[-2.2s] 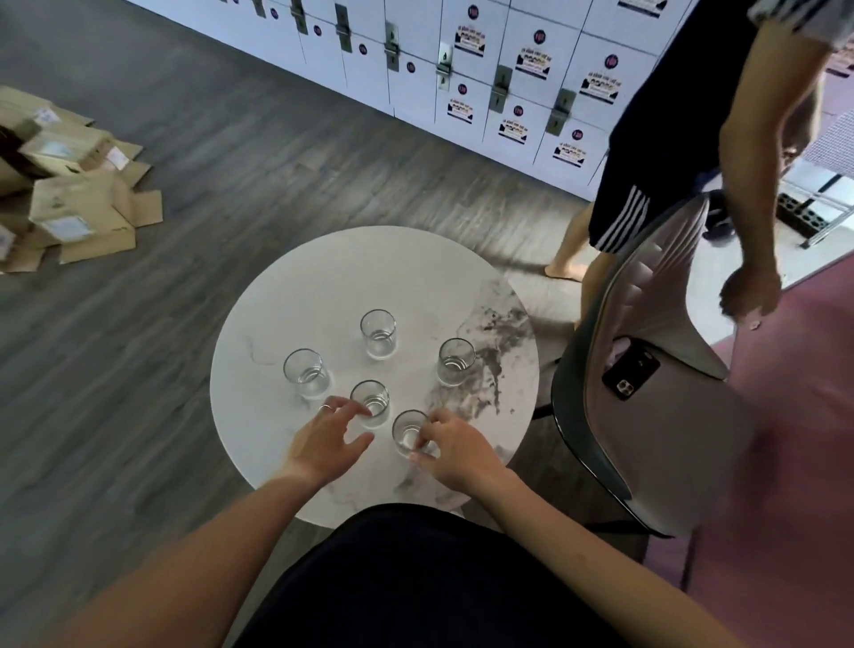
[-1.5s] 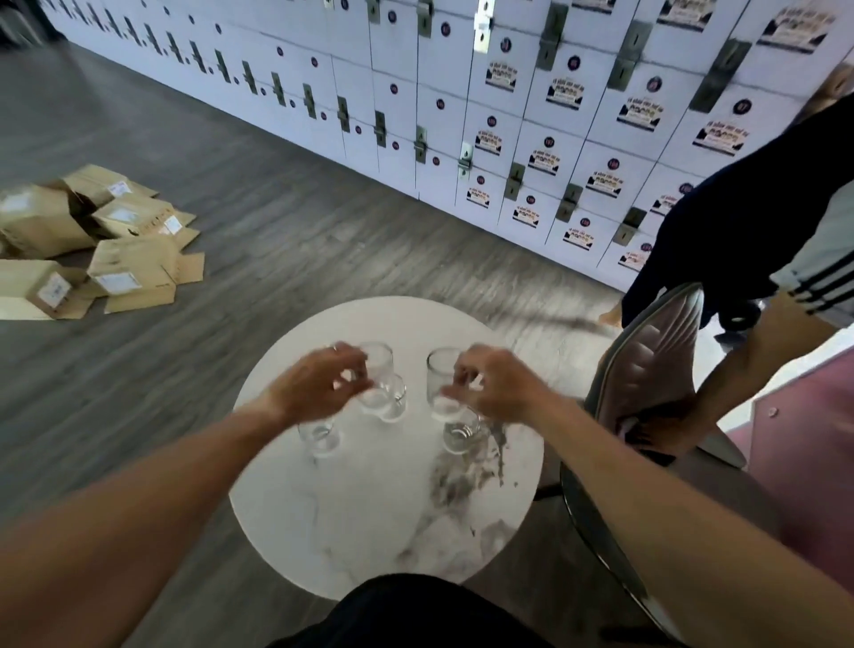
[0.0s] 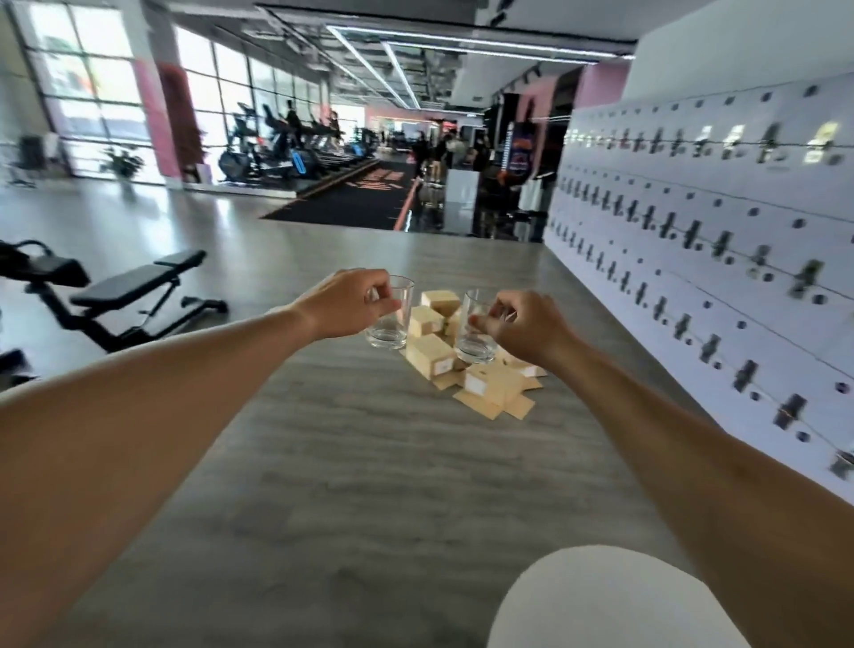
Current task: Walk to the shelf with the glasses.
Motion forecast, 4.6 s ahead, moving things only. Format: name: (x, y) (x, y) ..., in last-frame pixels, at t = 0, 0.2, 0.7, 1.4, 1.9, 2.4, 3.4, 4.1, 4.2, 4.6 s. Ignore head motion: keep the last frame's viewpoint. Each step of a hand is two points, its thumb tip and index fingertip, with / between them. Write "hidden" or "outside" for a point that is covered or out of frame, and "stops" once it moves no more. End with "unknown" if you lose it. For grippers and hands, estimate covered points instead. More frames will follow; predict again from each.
clear drinking glass: (390, 314) (309, 286) (190, 251) (40, 209) outside outside outside outside outside outside
clear drinking glass: (478, 326) (393, 297) (271, 257) (123, 211) outside outside outside outside outside outside
left hand: (395, 301)/(382, 307) (313, 274)/(300, 280) (198, 241)/(185, 246) (37, 203)/(27, 206) outside outside outside outside outside outside
right hand: (463, 316)/(485, 326) (379, 286)/(398, 297) (260, 250)/(278, 257) (107, 207)/(126, 210) outside outside outside outside outside outside

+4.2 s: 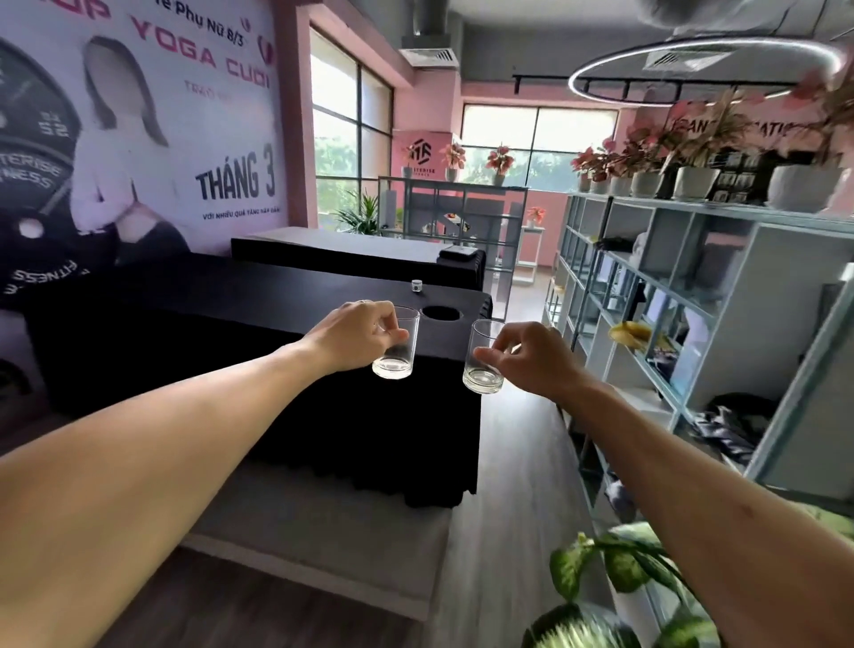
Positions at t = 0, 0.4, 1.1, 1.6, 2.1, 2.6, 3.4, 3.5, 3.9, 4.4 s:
clear drinking glass: (396, 343) (389, 297) (262, 257) (166, 250) (83, 232) outside outside outside outside outside
clear drinking glass: (486, 357) (452, 305) (312, 257) (216, 248) (134, 230) (24, 225) outside outside outside outside
left hand: (407, 330)/(392, 335) (395, 284)/(385, 289) (267, 251)/(259, 255) (169, 242)/(161, 246) (86, 226)/(79, 230) outside outside outside outside unknown
right hand: (474, 348)/(493, 358) (441, 299)/(457, 304) (306, 257)/(318, 258) (208, 246)/(220, 249) (127, 230)/(139, 231) (11, 224)/(26, 225) outside outside outside outside

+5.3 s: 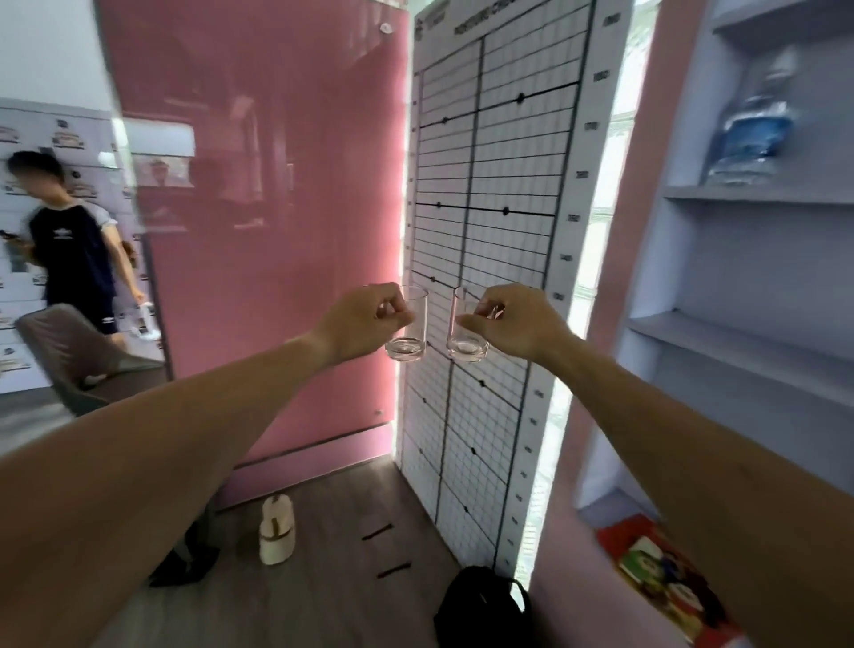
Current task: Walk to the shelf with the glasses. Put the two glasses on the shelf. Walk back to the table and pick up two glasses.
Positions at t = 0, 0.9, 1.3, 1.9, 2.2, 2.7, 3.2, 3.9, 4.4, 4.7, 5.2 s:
clear drinking glass: (407, 325) (679, 294) (679, 297) (678, 294) (678, 286) (682, 281) (682, 281) hidden hidden hidden hidden
clear drinking glass: (470, 325) (726, 306) (727, 304) (721, 296) (710, 289) (713, 278) (713, 278) hidden hidden hidden hidden
left hand: (410, 317)/(402, 323) (688, 289)/(678, 294) (690, 287)/(679, 292) (688, 290)/(679, 275) (668, 293)/(672, 291) (665, 308)/(664, 303) (656, 309)/(632, 309) (320, 333)/(309, 337) (76, 411)/(59, 422) outside outside
right hand: (454, 316)/(473, 324) (742, 308)/(759, 319) (739, 304)/(757, 311) (734, 307)/(747, 315) (717, 314)/(718, 310) (718, 313)/(719, 301) (674, 301)/(679, 300) (370, 320)/(374, 320) (165, 380)/(170, 381) (98, 490)/(105, 490) (108, 589)/(122, 594)

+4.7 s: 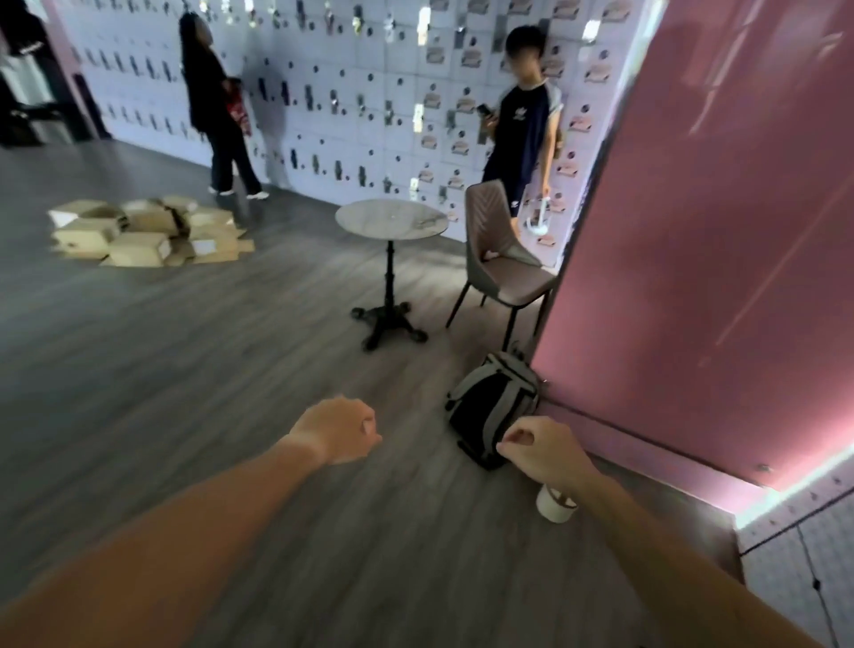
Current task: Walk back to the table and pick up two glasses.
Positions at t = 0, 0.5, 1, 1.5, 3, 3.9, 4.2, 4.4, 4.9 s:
clear drinking glass: hidden (373, 212) (373, 212) (373, 212) (373, 212) (373, 212) (373, 213) (373, 214) (360, 160)
clear drinking glass: hidden (395, 208) (395, 208) (395, 208) (395, 208) (395, 208) (396, 209) (396, 210) (386, 163)
left hand: (376, 441)/(366, 445) (315, 534)/(307, 545) (290, 436)/(287, 446) (293, 359)/(290, 367) (364, 216)/(365, 217) (375, 208)/(373, 211) (376, 211)/(373, 213) (376, 211)/(373, 213) (361, 154)/(358, 156)
right hand: (493, 451)/(498, 456) (451, 509)/(457, 521) (401, 431)/(405, 441) (373, 352)/(379, 365) (403, 223)/(403, 227) (400, 200)/(399, 200) (398, 204)/(395, 205) (395, 204)/(395, 208) (385, 155)/(388, 160)

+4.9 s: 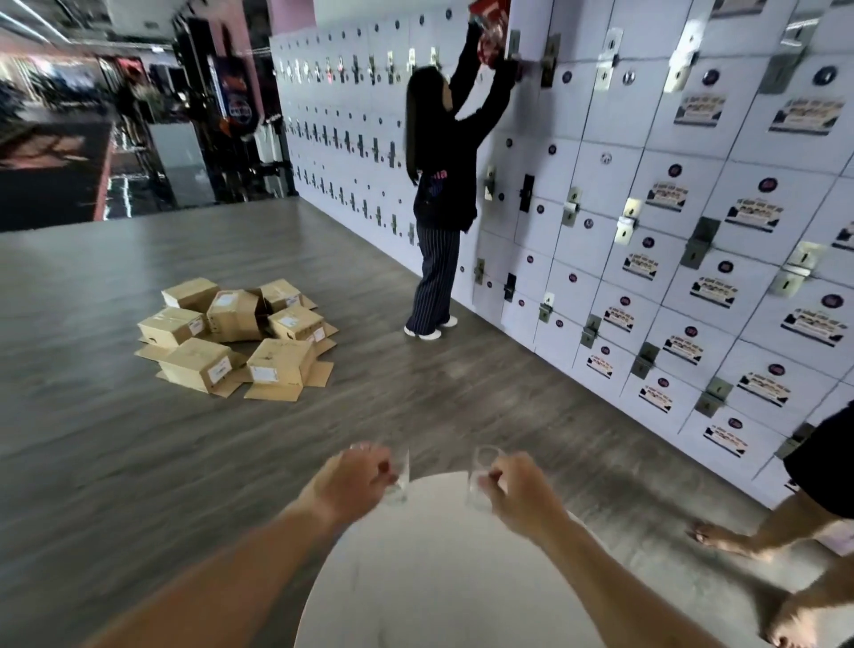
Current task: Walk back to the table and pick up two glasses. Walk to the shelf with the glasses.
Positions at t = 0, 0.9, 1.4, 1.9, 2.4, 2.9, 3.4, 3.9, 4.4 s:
clear drinking glass: (395, 476) (109, 230) outside outside outside outside outside hidden hidden
clear drinking glass: (486, 478) (235, 230) outside outside outside outside outside hidden hidden
left hand: (393, 470)/(385, 468) (103, 209)/(75, 220) outside outside outside outside outside unknown
right hand: (480, 474)/(491, 486) (190, 205)/(216, 219) outside outside outside outside outside unknown

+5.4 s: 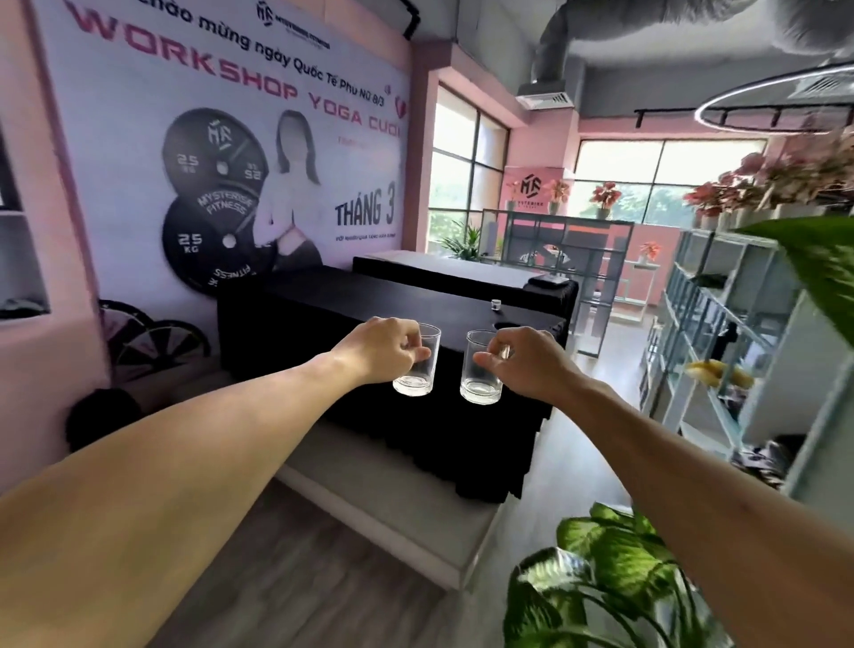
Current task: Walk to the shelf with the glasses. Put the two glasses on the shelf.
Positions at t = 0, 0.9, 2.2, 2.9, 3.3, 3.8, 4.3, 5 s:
clear drinking glass: (418, 361) (330, 283) (163, 243) (107, 232) (11, 229) outside outside outside
clear drinking glass: (483, 367) (368, 284) (198, 243) (141, 229) (49, 227) outside outside outside
left hand: (427, 351)/(415, 357) (336, 276)/(330, 279) (168, 239)/(162, 242) (108, 228)/(103, 230) (12, 224)/(4, 227) outside outside outside
right hand: (474, 356)/(490, 364) (360, 277)/(367, 281) (192, 239)/(199, 242) (131, 226)/(138, 228) (37, 225)/(47, 226) outside outside outside

